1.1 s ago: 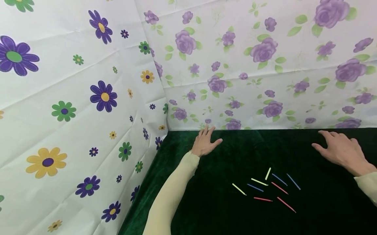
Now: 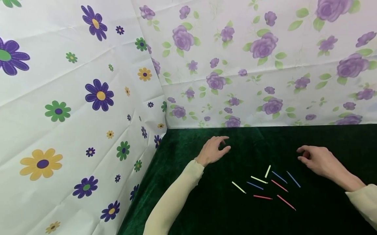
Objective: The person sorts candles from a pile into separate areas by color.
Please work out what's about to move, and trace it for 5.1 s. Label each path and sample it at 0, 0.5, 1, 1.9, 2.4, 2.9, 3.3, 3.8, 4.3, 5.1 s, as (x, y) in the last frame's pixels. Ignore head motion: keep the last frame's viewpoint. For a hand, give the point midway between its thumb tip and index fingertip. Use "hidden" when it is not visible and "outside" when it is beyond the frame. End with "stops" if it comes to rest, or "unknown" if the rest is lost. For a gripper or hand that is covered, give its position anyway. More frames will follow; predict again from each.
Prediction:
yellow candle: (239, 187) (239, 187) (239, 187) (239, 187) (239, 187) (240, 187) (242, 183) (245, 167) (250, 152) (251, 138)
left hand: (226, 141) (232, 155) (234, 172) (232, 184) (232, 184) (232, 184) (234, 179) (236, 164) (241, 151) (243, 139)
right hand: (292, 154) (287, 164) (286, 173) (281, 187) (278, 190) stops

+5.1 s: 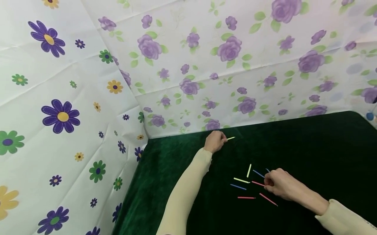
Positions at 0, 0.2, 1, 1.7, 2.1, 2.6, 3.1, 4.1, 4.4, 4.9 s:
left hand: (224, 140) (224, 138) (224, 139) (218, 145) (220, 150) (224, 156) (231, 169) (232, 177) stops

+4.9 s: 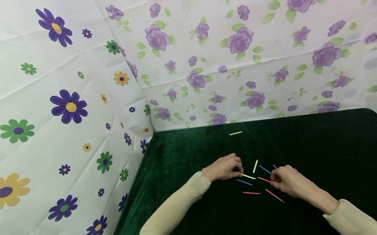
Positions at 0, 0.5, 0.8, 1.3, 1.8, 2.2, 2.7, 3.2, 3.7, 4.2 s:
yellow candle: (247, 176) (248, 173) (247, 170) (246, 161) (244, 149) (243, 143) (243, 137) (242, 137) stops
left hand: (238, 173) (237, 171) (238, 168) (236, 161) (235, 150) (235, 144) (235, 139) (234, 138) (232, 138) (231, 140)

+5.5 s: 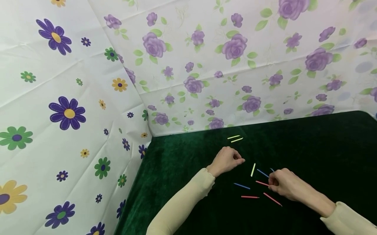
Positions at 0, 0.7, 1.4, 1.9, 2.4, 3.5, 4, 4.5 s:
yellow candle: (253, 170) (253, 170) (254, 169) (254, 169) (253, 168) (240, 145) (226, 142) (226, 143)
left hand: (239, 160) (246, 169) (248, 173) (248, 173) (246, 172) (234, 149) (223, 145) (221, 145)

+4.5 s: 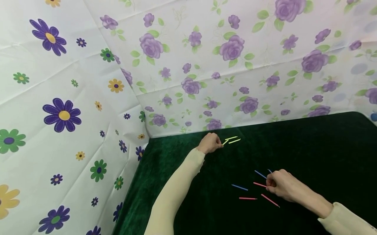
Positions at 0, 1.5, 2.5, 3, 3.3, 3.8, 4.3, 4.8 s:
blue candle: (240, 187) (240, 187) (241, 187) (241, 185) (237, 178) (223, 164) (209, 155) (207, 154)
left hand: (219, 146) (230, 170) (233, 184) (232, 183) (229, 177) (216, 165) (203, 157) (201, 156)

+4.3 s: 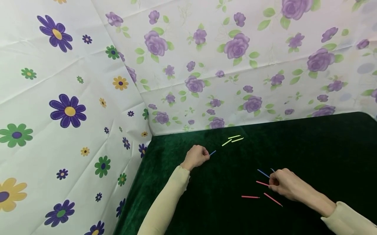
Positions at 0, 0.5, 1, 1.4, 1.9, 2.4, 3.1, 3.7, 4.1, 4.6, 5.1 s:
left hand: (206, 156) (204, 155) (204, 155) (204, 155) (204, 155) (204, 154) (221, 157) (250, 164) (258, 171) (256, 173) (250, 173)

